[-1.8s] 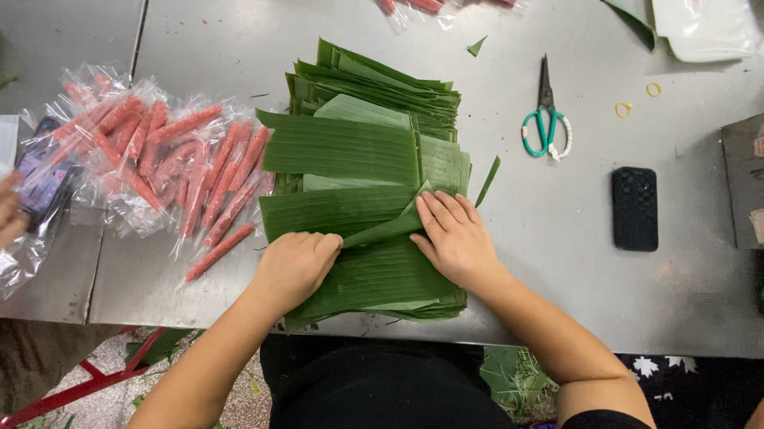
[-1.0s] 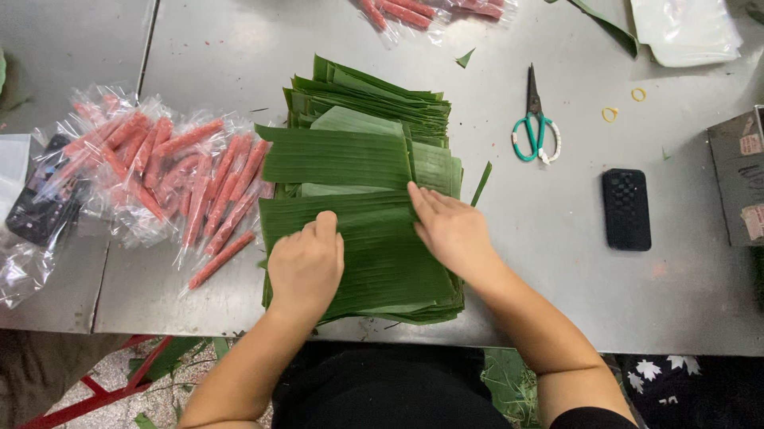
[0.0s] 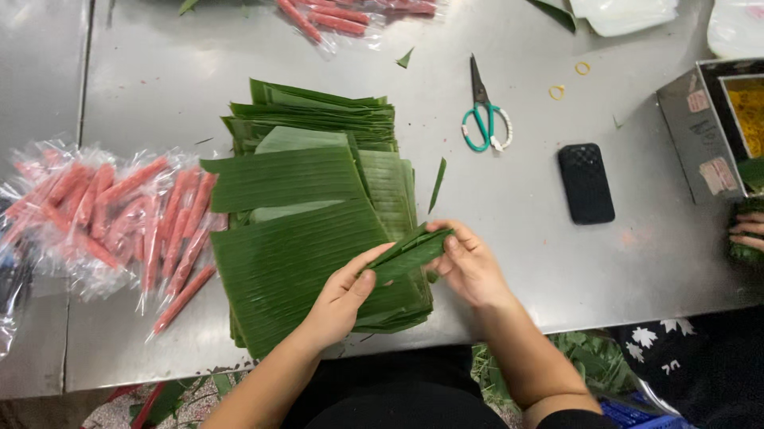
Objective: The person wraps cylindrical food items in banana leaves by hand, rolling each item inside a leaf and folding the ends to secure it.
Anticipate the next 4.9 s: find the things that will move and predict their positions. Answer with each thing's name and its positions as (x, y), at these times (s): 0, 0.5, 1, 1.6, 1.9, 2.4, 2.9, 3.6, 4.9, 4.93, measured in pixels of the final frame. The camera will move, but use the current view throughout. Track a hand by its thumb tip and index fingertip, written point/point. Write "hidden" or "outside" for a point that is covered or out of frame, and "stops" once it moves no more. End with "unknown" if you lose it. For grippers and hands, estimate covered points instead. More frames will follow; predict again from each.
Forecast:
banana leaf roll: (406, 255) (737, 117) hidden hidden hidden hidden hidden hidden hidden hidden
bunch of plastic-wrapped pink sausages: (107, 220) (107, 220) (107, 220) (86, 230) (105, 225) (132, 227) (78, 208) (488, 179) (464, 187) (464, 187)
wide banana leaf sheet: (304, 268) (304, 268) (304, 268) (304, 268) (304, 268) (304, 268) (304, 268) (304, 268) (296, 215) (289, 228)
narrow dark banana leaf piece: (286, 179) (286, 179) (286, 179) (286, 179) (286, 179) (286, 179) (286, 179) (286, 179) (289, 287) (276, 305)
left hand: (373, 272)/(390, 246) (302, 287)/(304, 266) (191, 298)/(166, 285) (70, 241)/(36, 228) (37, 206)/outside (108, 222)/(88, 176) (105, 255)/outside (492, 202)/(454, 129) (142, 313)/(123, 303) (160, 294)/(152, 282)
right hand: (455, 234)/(436, 219) (745, 106)/(759, 93) unknown

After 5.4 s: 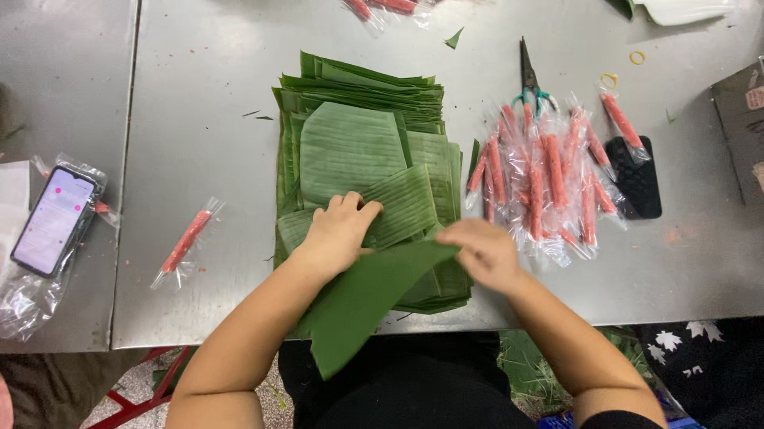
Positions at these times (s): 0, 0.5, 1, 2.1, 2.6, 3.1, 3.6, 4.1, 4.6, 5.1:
wide banana leaf sheet: (382, 214) (339, 222) (339, 222) (414, 201) (417, 203) (405, 215) (387, 205) (376, 217) (383, 199) (429, 211)
narrow dark banana leaf piece: (364, 296) (405, 207) (322, 209) (351, 227) (351, 236) (377, 241) hidden hidden hidden hidden
plastic-wrapped pink sausage: (621, 120) (621, 120) (621, 120) (624, 121) (409, 244) hidden hidden hidden hidden hidden
left hand: (369, 255)/(379, 211) (399, 232)/(392, 195) (314, 210)/(327, 202) (351, 262)/(358, 246) (380, 265)/(379, 255) (351, 260)/(355, 246) (337, 237)/(335, 225) (336, 238)/(332, 231) (342, 223)/(334, 196) (401, 234)/(391, 195)
right hand: (466, 243)/(452, 231) (450, 253)/(454, 246) (488, 304)/(523, 313) (632, 139)/(636, 139) (406, 277)/(404, 251) (411, 254)/(400, 237) (414, 223)/(399, 201) (411, 225)/(406, 202) (438, 204)/(430, 173) (453, 214)/(460, 176)

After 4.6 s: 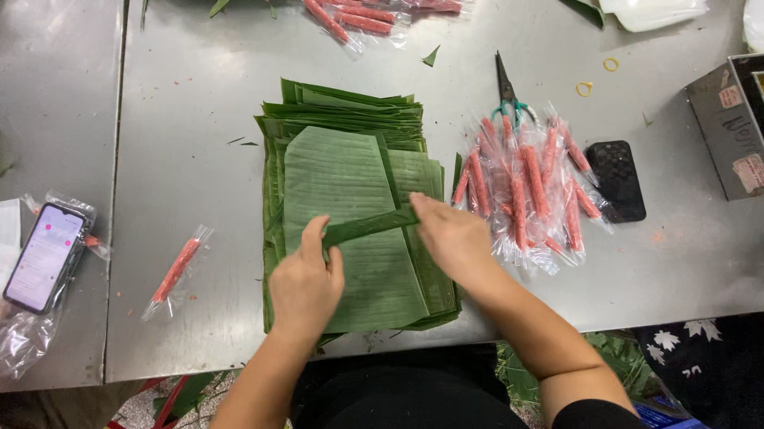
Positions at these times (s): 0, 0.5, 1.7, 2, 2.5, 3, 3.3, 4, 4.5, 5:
wide banana leaf sheet: (370, 225) (414, 238) outside outside hidden hidden hidden hidden hidden hidden
pale banana leaf sheet: (340, 203) (340, 203) (340, 203) (338, 228) (321, 264) (300, 275) (328, 257) (352, 251) (339, 253) (341, 258)
torn banana leaf piece: hidden hidden hidden hidden (438, 110) (288, 237) (292, 250) (306, 254) (360, 265) (364, 272)
left hand: (332, 248)/(323, 222) (390, 258)/(378, 219) (353, 286)/(337, 241) (364, 281)/(349, 239) (363, 264)/(329, 218) (279, 250)/(271, 235) (331, 309)/(325, 263) (323, 297)/(329, 282) (353, 282)/(346, 273) (339, 283)/(335, 275)
right hand: (426, 223)/(416, 194) (440, 235)/(445, 197) (739, 97)/outside (452, 174)/(437, 159) (479, 132)/(481, 113) (387, 312)/(371, 274) (406, 281)/(400, 269) (466, 207)/(463, 193) (398, 276)/(397, 260) (396, 271)/(388, 259)

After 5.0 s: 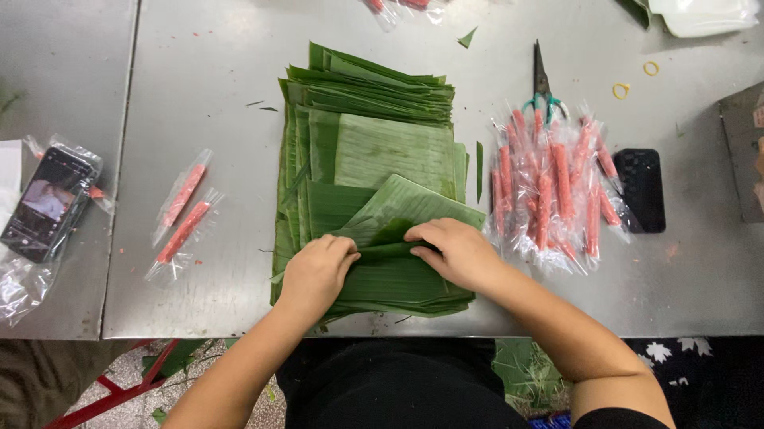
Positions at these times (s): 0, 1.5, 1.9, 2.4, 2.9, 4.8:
pale banana leaf sheet: (394, 232) (363, 203) (381, 209) (424, 219) (512, 213) outside
dark banana leaf piece: (358, 280) (358, 280) (358, 280) (358, 280) (358, 280) (343, 193)
left hand: (356, 260)/(352, 252) (320, 215)/(321, 209) (343, 237)/(334, 205) (397, 240)/(385, 202) (424, 250)/(428, 213) (375, 252)/(379, 201)
right hand: (415, 253)/(409, 240) (414, 208)/(402, 175) (438, 203)/(426, 173) (461, 222)/(469, 176) (561, 206)/(565, 187) (755, 139)/outside

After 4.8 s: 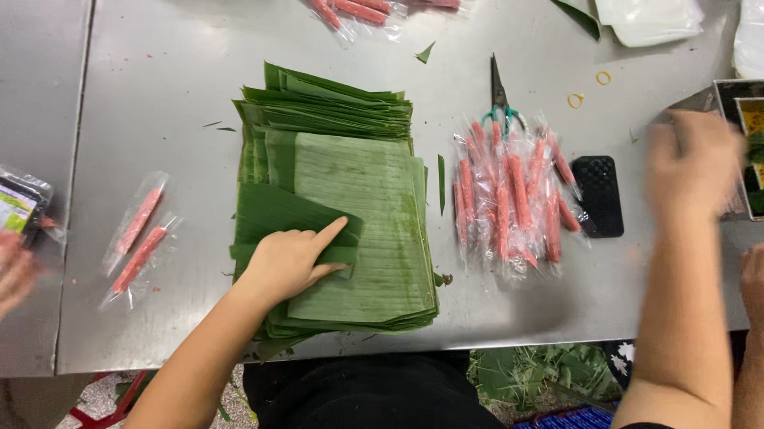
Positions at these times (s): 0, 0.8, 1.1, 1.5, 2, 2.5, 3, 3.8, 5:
dark banana leaf piece: (286, 217) (268, 221) (299, 241) (277, 207) (277, 212) (264, 277) (237, 291) hidden hidden
light green banana leaf sheet: (358, 220) (367, 250) (389, 259) (394, 241) (394, 237) (380, 233) (364, 248) (348, 235) (390, 227)
torn banana leaf piece: hidden (391, 116) (613, 91) (346, 261) (353, 231) (361, 253) (352, 260) hidden hidden
plastic-wrapped pink sausage: hidden hidden hidden hidden (522, 201) (357, 288) hidden hidden hidden
left hand: (340, 268)/(343, 217) (342, 248)/(328, 208) (303, 285)/(321, 273) (278, 275)/(311, 257) (300, 268)/(314, 244) (326, 297)/(332, 291) (321, 285)/(320, 277) (300, 248)/(295, 247) (350, 253)/(340, 204)
right hand: (694, 144)/(702, 130) (454, 126)/(462, 119) (594, 145)/(584, 151) (414, 281)/(413, 259) (530, 226)/(537, 225) (374, 319)/(365, 286) (388, 279)/(380, 264) (404, 240)/(389, 216) (413, 253)/(438, 184)

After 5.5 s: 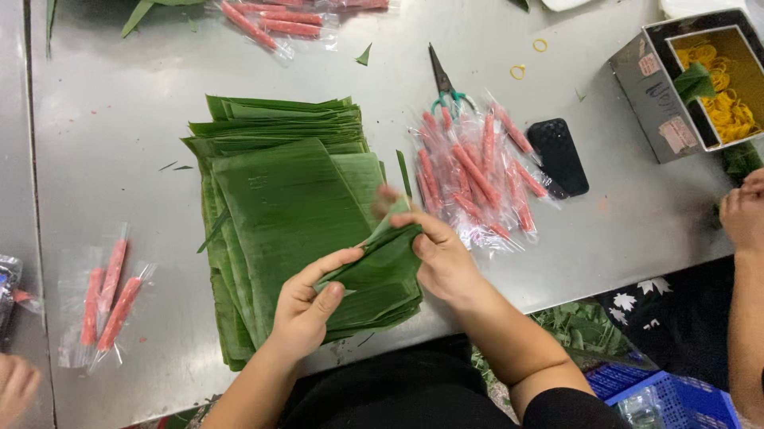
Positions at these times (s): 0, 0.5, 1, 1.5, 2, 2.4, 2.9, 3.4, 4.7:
light green banana leaf sheet: (370, 248) (697, 87) (693, 80) hidden hidden hidden hidden hidden hidden
broad dark banana leaf sheet: (298, 214) (298, 214) (296, 228) (283, 235) (352, 143) (296, 240) (292, 280) (307, 279) (232, 258)
pale banana leaf piece: hidden hidden hidden hidden (284, 205) (284, 205) (284, 205) (265, 226) (299, 255)
left hand: (339, 286)/(355, 255) (346, 337)/(351, 278) (310, 309)/(311, 303) (307, 317)/(311, 312) (296, 319)/(248, 260) (286, 263)/(289, 225) (284, 303)/(295, 285) (338, 305)/(331, 244) (313, 321)/(312, 267)
right hand: (425, 243)/(398, 227) (715, 87)/(724, 79) (685, 120)/(686, 112) (376, 308)/(364, 285) (492, 191)/(469, 176) (394, 240)/(378, 244) (371, 203)/(381, 180) (351, 197)/(358, 176) (488, 187)/(499, 183)

